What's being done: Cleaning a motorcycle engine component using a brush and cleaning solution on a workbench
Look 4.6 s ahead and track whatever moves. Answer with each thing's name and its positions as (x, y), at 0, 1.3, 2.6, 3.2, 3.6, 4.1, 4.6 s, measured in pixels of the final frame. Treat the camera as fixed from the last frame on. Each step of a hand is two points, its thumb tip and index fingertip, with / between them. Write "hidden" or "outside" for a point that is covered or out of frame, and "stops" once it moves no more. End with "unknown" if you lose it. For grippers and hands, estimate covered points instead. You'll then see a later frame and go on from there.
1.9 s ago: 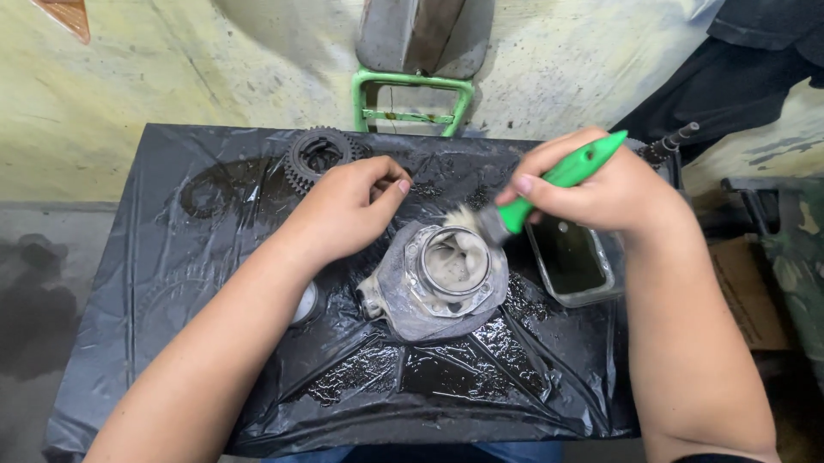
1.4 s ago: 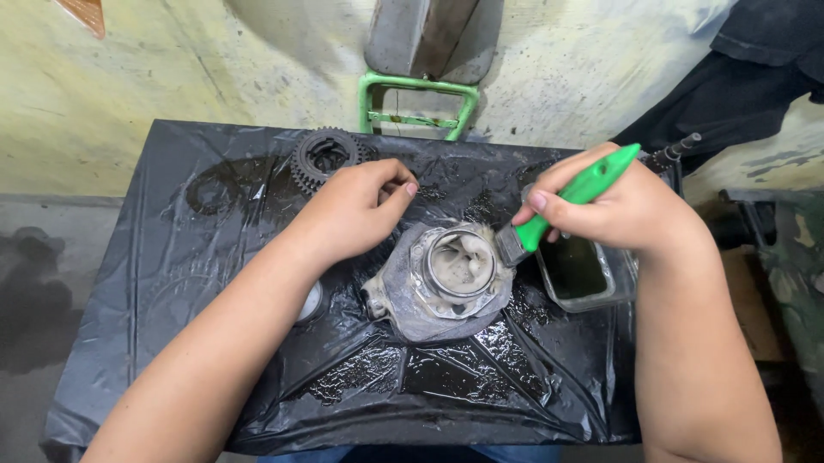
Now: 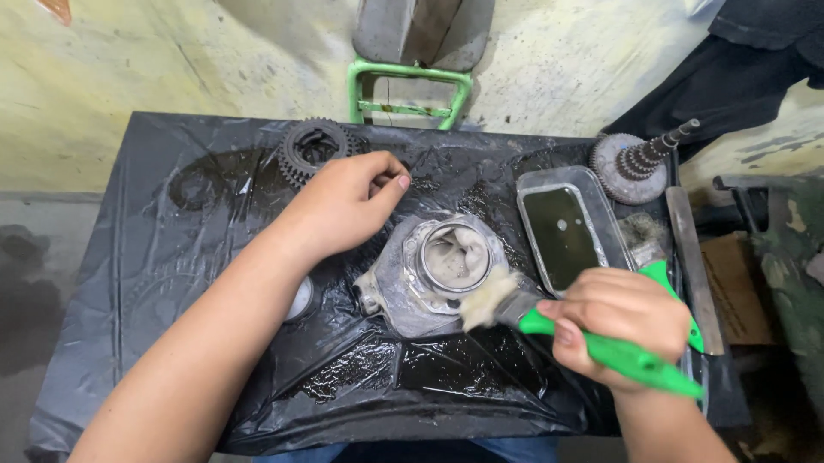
green-handled paintbrush with pale bristles: (566, 331) (550, 359) (504, 375) (515, 384) (494, 390) (537, 372) (543, 363)
right hand: (555, 315)/(545, 314) (561, 352)/(538, 347) (508, 380)/(484, 360) (516, 396)/(501, 366) (483, 435)/(475, 380) (539, 372)/(532, 361) (551, 360)/(529, 346)

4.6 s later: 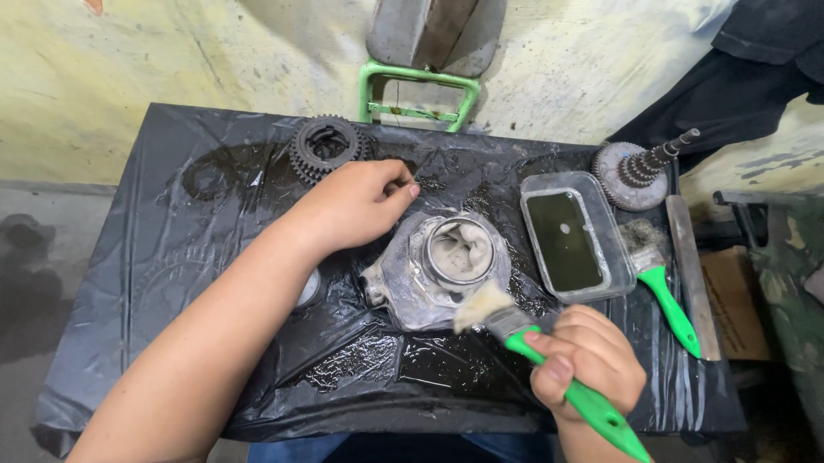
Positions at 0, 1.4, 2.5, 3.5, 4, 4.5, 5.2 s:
green-handled paintbrush with pale bristles: (543, 356) (540, 362) (539, 362) (545, 352) (535, 362) (539, 348) (499, 368)
right hand: (552, 352)/(530, 340) (553, 356)/(536, 348) (551, 365)/(536, 348) (552, 346)/(537, 340) (518, 371)/(505, 351) (546, 323)/(530, 317) (483, 359)/(477, 331)

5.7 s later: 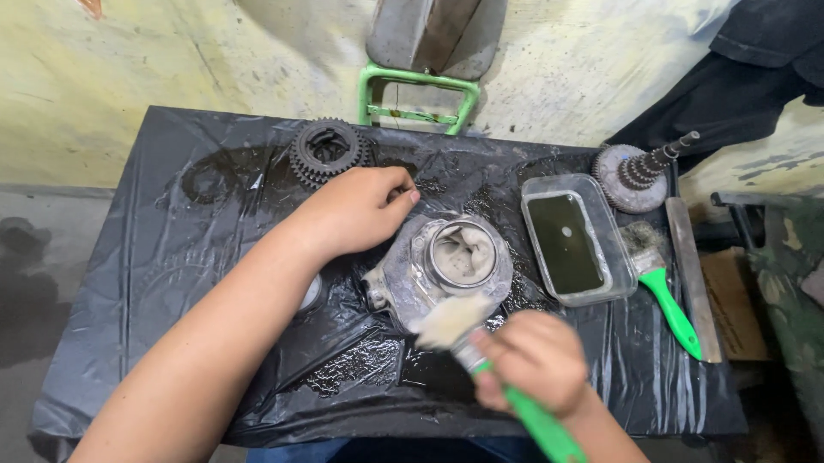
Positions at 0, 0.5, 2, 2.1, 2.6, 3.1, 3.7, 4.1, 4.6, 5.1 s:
green-handled paintbrush with pale bristles: (497, 376) (508, 374) (531, 363) (510, 378) (493, 380) (506, 375) (500, 380) (508, 376) (487, 389) (497, 385)
right hand: (482, 368)/(474, 335) (501, 354)/(485, 331) (538, 340)/(524, 335) (506, 365)/(488, 339) (477, 383)/(466, 344) (498, 368)/(475, 334) (477, 387)/(470, 336) (500, 362)/(480, 334) (462, 400)/(452, 350) (479, 385)/(461, 344)

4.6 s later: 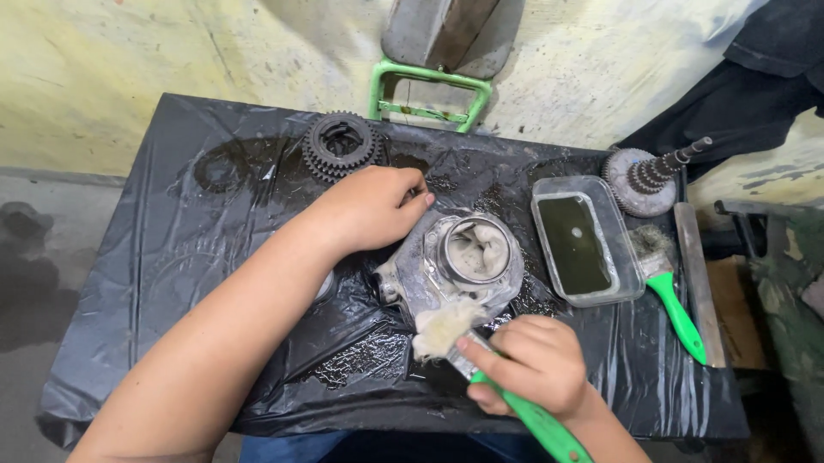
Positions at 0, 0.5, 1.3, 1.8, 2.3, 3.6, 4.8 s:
green-handled paintbrush with pale bristles: (497, 382) (507, 378) (558, 351) (560, 351) (555, 351) (491, 376) (607, 252)
right hand: (472, 392)/(462, 343) (490, 377)/(472, 338) (560, 323)/(535, 319) (560, 326)/(532, 313) (556, 321)/(538, 327) (477, 361)/(459, 330) (587, 224)/(549, 234)

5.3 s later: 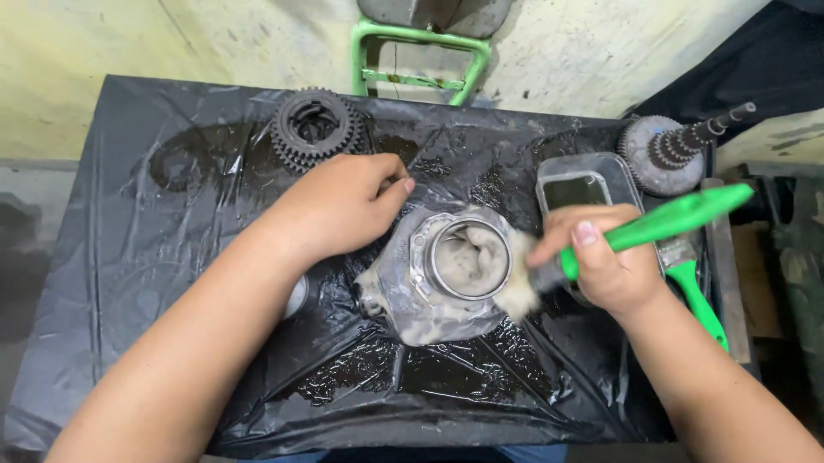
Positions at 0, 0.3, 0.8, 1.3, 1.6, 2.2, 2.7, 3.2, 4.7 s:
green-handled paintbrush with pale bristles: (612, 243) (617, 238) (610, 242) (583, 260) (591, 274) (572, 310) (584, 282) (563, 230) (662, 196)
left hand: (402, 185)/(403, 191) (407, 185)/(406, 190) (406, 168)/(412, 179) (403, 164)/(411, 178) (404, 165)/(410, 178) (400, 165)/(406, 177) (398, 163)/(403, 174) (399, 162)/(403, 174) (395, 173)/(400, 181)
right hand: (577, 221)/(531, 264) (580, 208)/(539, 239) (581, 209)/(534, 236) (560, 238)/(533, 238) (569, 242)/(530, 249) (543, 281)/(514, 280) (554, 251)/(520, 276) (538, 204)/(518, 232) (729, 157)/(629, 181)

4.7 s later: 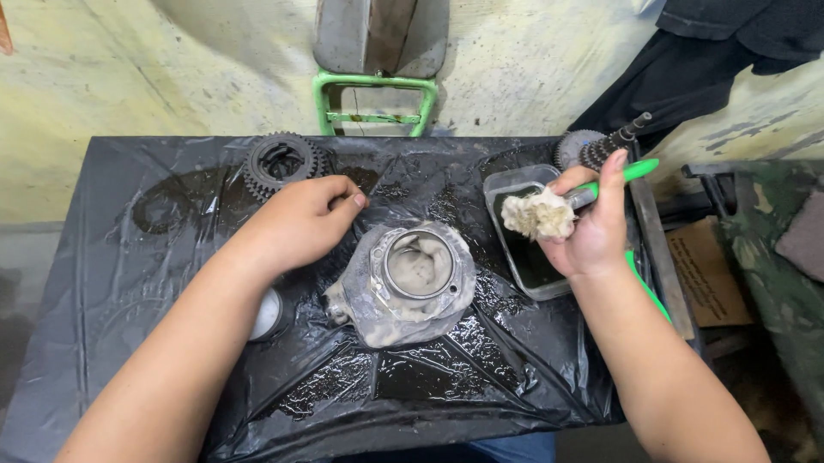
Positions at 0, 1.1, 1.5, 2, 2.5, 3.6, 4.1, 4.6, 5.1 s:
green-handled paintbrush with pale bristles: (582, 195) (553, 190) (586, 179) (600, 175) (434, 250) (335, 292) (341, 235) (369, 171) (400, 166)
left hand: (355, 198)/(362, 205) (357, 205)/(361, 214) (364, 207)/(360, 217) (366, 211)/(360, 219) (364, 205)/(364, 210) (335, 179)/(353, 189) (336, 198)/(341, 195) (320, 176)/(328, 180) (315, 177)/(330, 188)
right hand: (627, 158)/(554, 186) (536, 181)/(549, 207) (570, 168)/(552, 183) (597, 154)/(571, 179) (373, 257)/(372, 268) (309, 283)/(340, 282) (338, 247)/(377, 240) (364, 185)/(407, 191) (380, 169)/(423, 194)

